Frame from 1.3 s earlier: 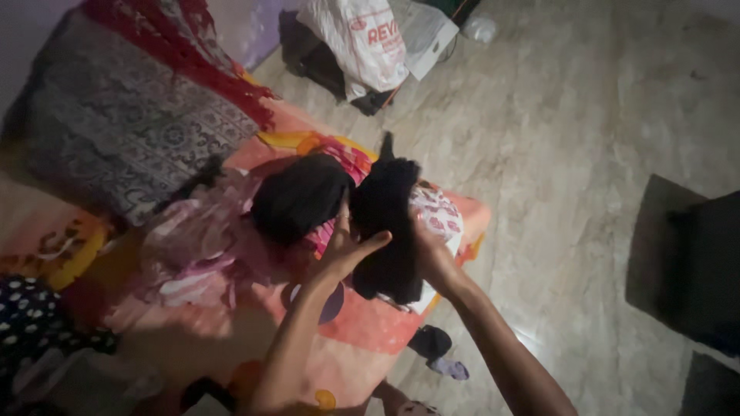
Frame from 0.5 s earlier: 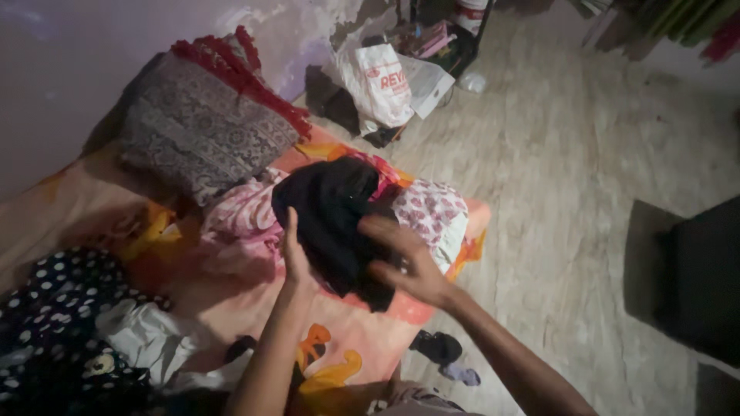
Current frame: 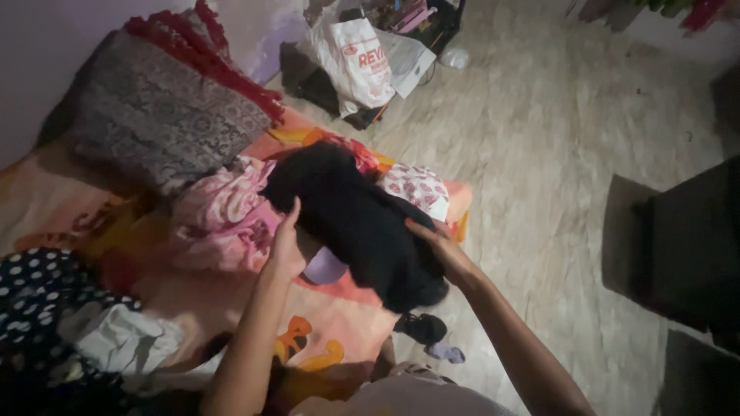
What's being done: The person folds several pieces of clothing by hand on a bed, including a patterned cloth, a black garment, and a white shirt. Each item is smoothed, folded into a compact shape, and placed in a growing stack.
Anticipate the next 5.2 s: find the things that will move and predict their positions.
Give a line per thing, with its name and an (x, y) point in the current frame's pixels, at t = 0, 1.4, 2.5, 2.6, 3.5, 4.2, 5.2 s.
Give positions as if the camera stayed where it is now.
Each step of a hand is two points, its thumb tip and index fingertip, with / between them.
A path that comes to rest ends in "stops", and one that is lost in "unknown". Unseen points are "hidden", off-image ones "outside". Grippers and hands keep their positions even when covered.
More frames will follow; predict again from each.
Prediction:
larger black garment: (372, 237) (371, 177) stops
white garment: (125, 339) (125, 339) (123, 369) (56, 404) (420, 261) (500, 284) (543, 292)
left hand: (295, 198)/(327, 197) (205, 366)/(218, 355) (236, 392)/(199, 402) (253, 364)/(207, 367) (406, 174)/(423, 173) (540, 200)/(546, 208) (520, 236)/(539, 241)
right hand: (410, 222)/(400, 219) (329, 278)/(324, 282) (294, 292)/(289, 293) (303, 268)/(295, 276) (535, 233)/(522, 229) (453, 328)/(497, 290) (594, 297)/(625, 264)

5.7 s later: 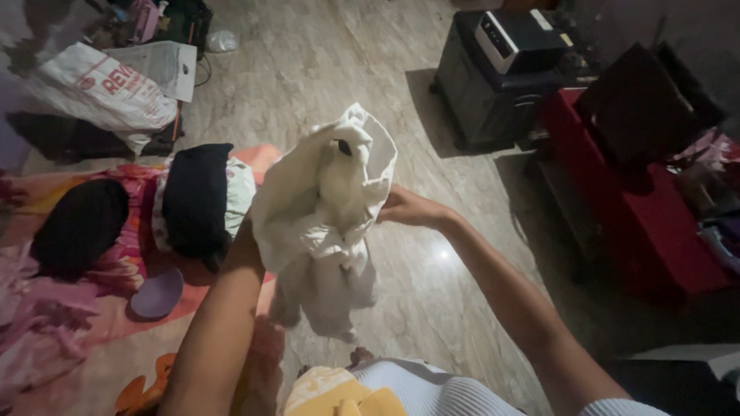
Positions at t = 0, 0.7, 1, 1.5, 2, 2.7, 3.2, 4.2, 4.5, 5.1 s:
white garment: (330, 202) (340, 185) (359, 195) (380, 215) (366, 181) (359, 206) (338, 231) (237, 236) (221, 238) (203, 274)
left hand: (318, 165)/(331, 152) (288, 176)/(294, 169) (279, 151)/(282, 156) (320, 190)/(306, 175) (357, 154)/(373, 156) (347, 133)/(362, 137) (291, 127)/(303, 129) (254, 192)/(285, 191) (200, 218)/(229, 207) (207, 223)/(223, 227)
right hand: (369, 222)/(354, 192) (401, 168)/(397, 162) (447, 144)/(448, 145) (472, 146)/(464, 150) (400, 174)/(399, 146) (428, 132)/(418, 118) (377, 241)/(366, 244) (273, 311)/(267, 264) (329, 242)/(328, 214) (295, 234)/(290, 216)

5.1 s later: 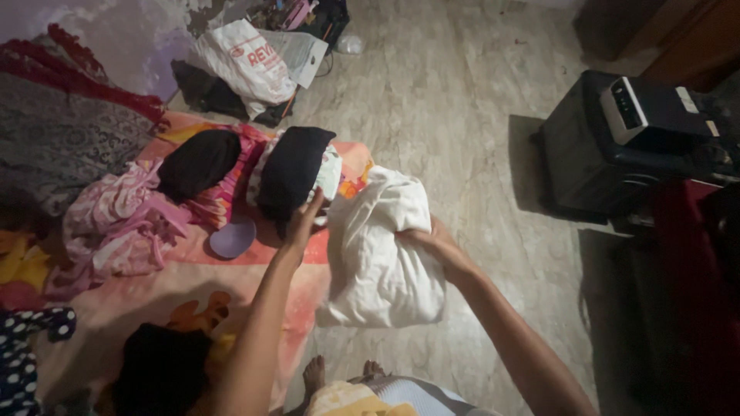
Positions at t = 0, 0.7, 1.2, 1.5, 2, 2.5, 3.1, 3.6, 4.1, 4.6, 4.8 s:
white garment: (384, 248) (357, 251) (349, 247) (369, 274) (400, 157) stops
left hand: (317, 197)/(325, 205) (341, 258)/(351, 261) (328, 252)/(322, 239) (368, 283)/(360, 254) (386, 340)/(379, 314) (382, 348)/(376, 323) (364, 284)/(362, 261) (410, 220)/(415, 200) (406, 217)/(409, 199) (381, 213)/(384, 205) (372, 210)/(371, 201)
right hand: (401, 236)/(396, 216) (377, 215)/(380, 202) (368, 228)/(379, 208) (380, 275)/(384, 248) (384, 340)/(390, 311) (380, 349)/(386, 320) (394, 286)/(402, 258) (436, 234)/(456, 205) (440, 225)/(459, 191) (407, 212)/(411, 183) (387, 211)/(383, 195)

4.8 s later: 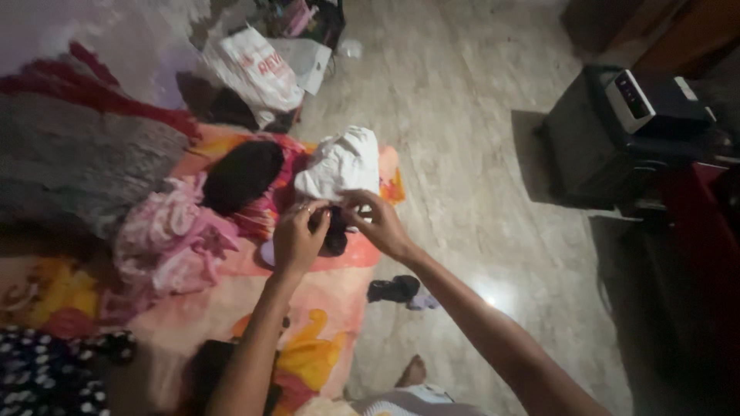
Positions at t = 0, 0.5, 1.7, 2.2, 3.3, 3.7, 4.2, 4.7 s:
small black garment: (220, 372) (220, 372) (220, 372) (220, 372) (220, 372) (220, 372) (220, 372) (279, 350)
left hand: (326, 211)/(325, 201) (315, 205)/(313, 194) (331, 214)/(330, 201) (327, 217)/(328, 202) (320, 210)/(320, 199) (318, 217)/(316, 207) (278, 337)/(270, 335) (317, 385)/(273, 388)
right hand: (344, 212)/(340, 194) (330, 207)/(325, 195) (346, 204)/(336, 198) (348, 210)/(333, 197) (346, 205)/(328, 191) (343, 209)/(328, 199) (335, 269)/(323, 257) (357, 333)/(345, 325)

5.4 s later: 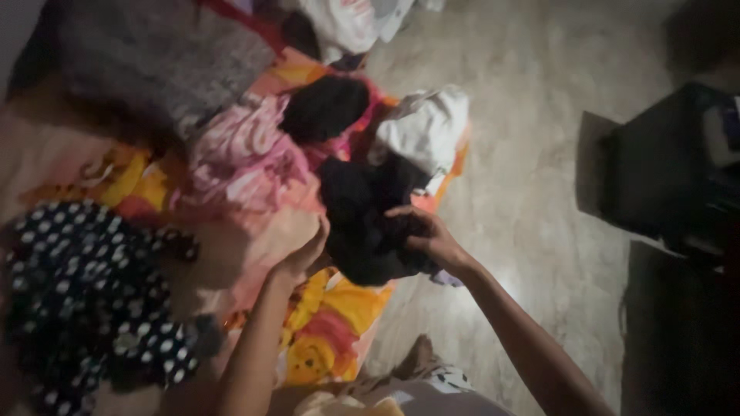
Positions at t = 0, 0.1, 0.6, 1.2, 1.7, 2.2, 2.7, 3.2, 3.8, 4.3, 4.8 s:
small black garment: (372, 222) (390, 205) (451, 204) (466, 258) (431, 248) (404, 237) (406, 308) (415, 241) (409, 174) (370, 228) (369, 245)
left hand: (327, 217)/(342, 223) (345, 205)/(352, 204) (383, 171)/(387, 173) (429, 182)/(450, 196) (359, 170)/(369, 189) (328, 169)/(328, 160) (352, 113)/(385, 154) (421, 152)/(466, 181) (284, 144)/(310, 148) (355, 234)/(352, 208) (378, 256)/(373, 215)
right hand: (406, 248)/(387, 215) (413, 249)/(399, 227) (536, 211)/(537, 198) (546, 199)/(563, 186) (496, 253)/(503, 223) (486, 226)/(487, 222) (420, 293)/(406, 261) (439, 226)/(436, 208) (418, 164)/(418, 141) (339, 297)/(333, 282) (398, 273)/(403, 258)

